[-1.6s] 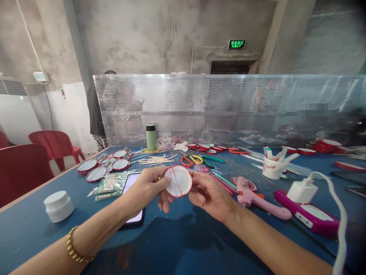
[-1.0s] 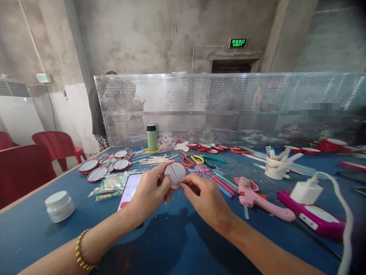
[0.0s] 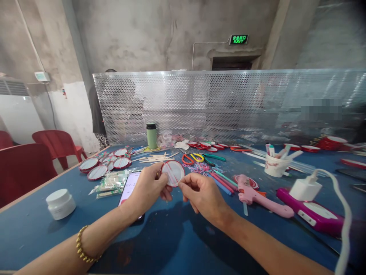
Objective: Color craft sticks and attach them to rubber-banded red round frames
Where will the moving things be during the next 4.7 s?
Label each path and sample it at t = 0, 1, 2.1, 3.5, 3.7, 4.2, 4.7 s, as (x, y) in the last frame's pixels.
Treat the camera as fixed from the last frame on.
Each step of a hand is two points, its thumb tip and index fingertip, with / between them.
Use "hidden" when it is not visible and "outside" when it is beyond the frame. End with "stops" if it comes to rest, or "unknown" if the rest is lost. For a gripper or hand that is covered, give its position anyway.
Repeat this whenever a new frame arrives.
red-rimmed round white frame: (173, 173) (176, 184) (184, 202) (184, 209) stops
thin rubber band: hidden hidden hidden (184, 191) (184, 191) (186, 181) (190, 177)
left hand: (169, 178)/(173, 179) (172, 185)/(176, 185) (179, 198)/(180, 196) (186, 190)/(181, 196) (186, 191)/(181, 197) (174, 183)/(176, 186) (185, 184)/(179, 194)
right hand: (179, 184)/(179, 189) (209, 157)/(207, 164) (210, 160)/(212, 163) (182, 193)/(188, 193) (183, 193)/(186, 193) (194, 189)/(196, 193) (197, 182)/(182, 180)

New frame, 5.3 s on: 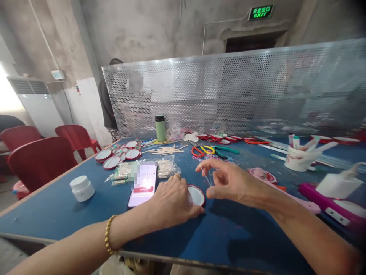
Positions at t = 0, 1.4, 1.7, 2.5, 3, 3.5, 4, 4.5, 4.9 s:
red-rimmed round white frame: (193, 197) (196, 189) (193, 182) (184, 166) (185, 167) (185, 166) (190, 175) (197, 184) (194, 189)
thin rubber band: (206, 177) hidden (192, 182) (182, 167) (184, 168) (183, 168) (190, 175) (196, 184) (193, 189)
left hand: (204, 211)/(186, 193) (194, 195)/(199, 176) (191, 188)/(193, 166) (187, 174)/(180, 150) (190, 180)/(181, 152) (188, 179)/(184, 153) (188, 189)/(193, 159) (196, 173)/(194, 181) (188, 183)/(187, 190)
right hand: (203, 194)/(198, 173) (194, 193)/(193, 186) (200, 180)/(197, 180) (199, 176)/(197, 180) (194, 184)/(192, 188) (192, 181)/(192, 187) (209, 161)/(201, 166) (201, 172)/(199, 176) (202, 173)/(201, 180)

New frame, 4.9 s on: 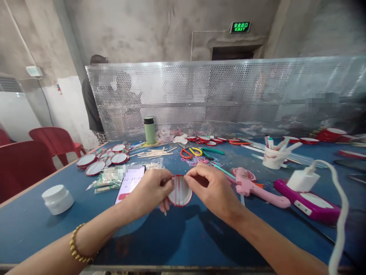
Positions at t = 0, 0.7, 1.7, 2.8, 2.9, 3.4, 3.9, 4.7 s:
red-rimmed round white frame: (179, 191) (181, 190) (181, 178) (180, 184) (180, 184) (180, 185) (181, 189) (183, 206)
left hand: (174, 185)/(173, 192) (175, 185)/(175, 196) (167, 174)/(173, 175) (166, 186)/(175, 176) (165, 184)/(175, 175) (163, 182)/(176, 177) (167, 183)/(179, 181) (176, 191)/(187, 186)
right hand: (187, 174)/(186, 181) (190, 181)/(189, 188) (193, 177)/(188, 171) (184, 200)/(185, 194) (184, 200)/(183, 192) (182, 204)/(183, 187) (187, 199)/(190, 193) (185, 196)/(181, 200)

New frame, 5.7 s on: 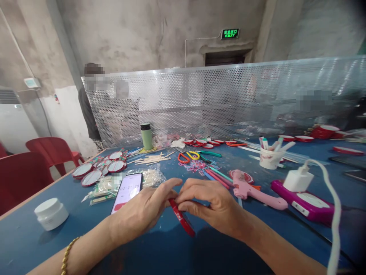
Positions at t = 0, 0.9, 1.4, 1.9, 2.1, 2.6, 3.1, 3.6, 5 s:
red-rimmed round white frame: (181, 216) (181, 218) (178, 191) (182, 197) (182, 196) (183, 195) (184, 204) stops
thin rubber band: hidden hidden (177, 192) (179, 198) (180, 197) (181, 196) (182, 203) (182, 206) (181, 207)
left hand: (167, 200)/(182, 183) (165, 200)/(177, 186) (170, 191)/(170, 198) (175, 198)/(175, 201) (175, 198)/(177, 198) (178, 197)/(177, 198) (182, 202)/(175, 209) (182, 206)/(177, 211) (183, 206)/(177, 211)
right hand: (179, 207)/(177, 210) (182, 203)/(180, 210) (189, 176)/(184, 178) (185, 181)/(176, 182) (185, 181)/(177, 183) (184, 180)/(179, 188) (183, 186)/(180, 193) (217, 154)/(215, 158) (215, 164)/(215, 158)

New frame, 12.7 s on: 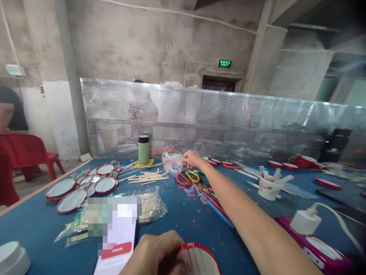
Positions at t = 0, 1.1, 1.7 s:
left hand: outside/(182, 272) (190, 265)/(181, 266) (187, 264)/(183, 266)
right hand: (180, 165)/(181, 162) (204, 179)/(205, 175) (204, 184)/(203, 179)

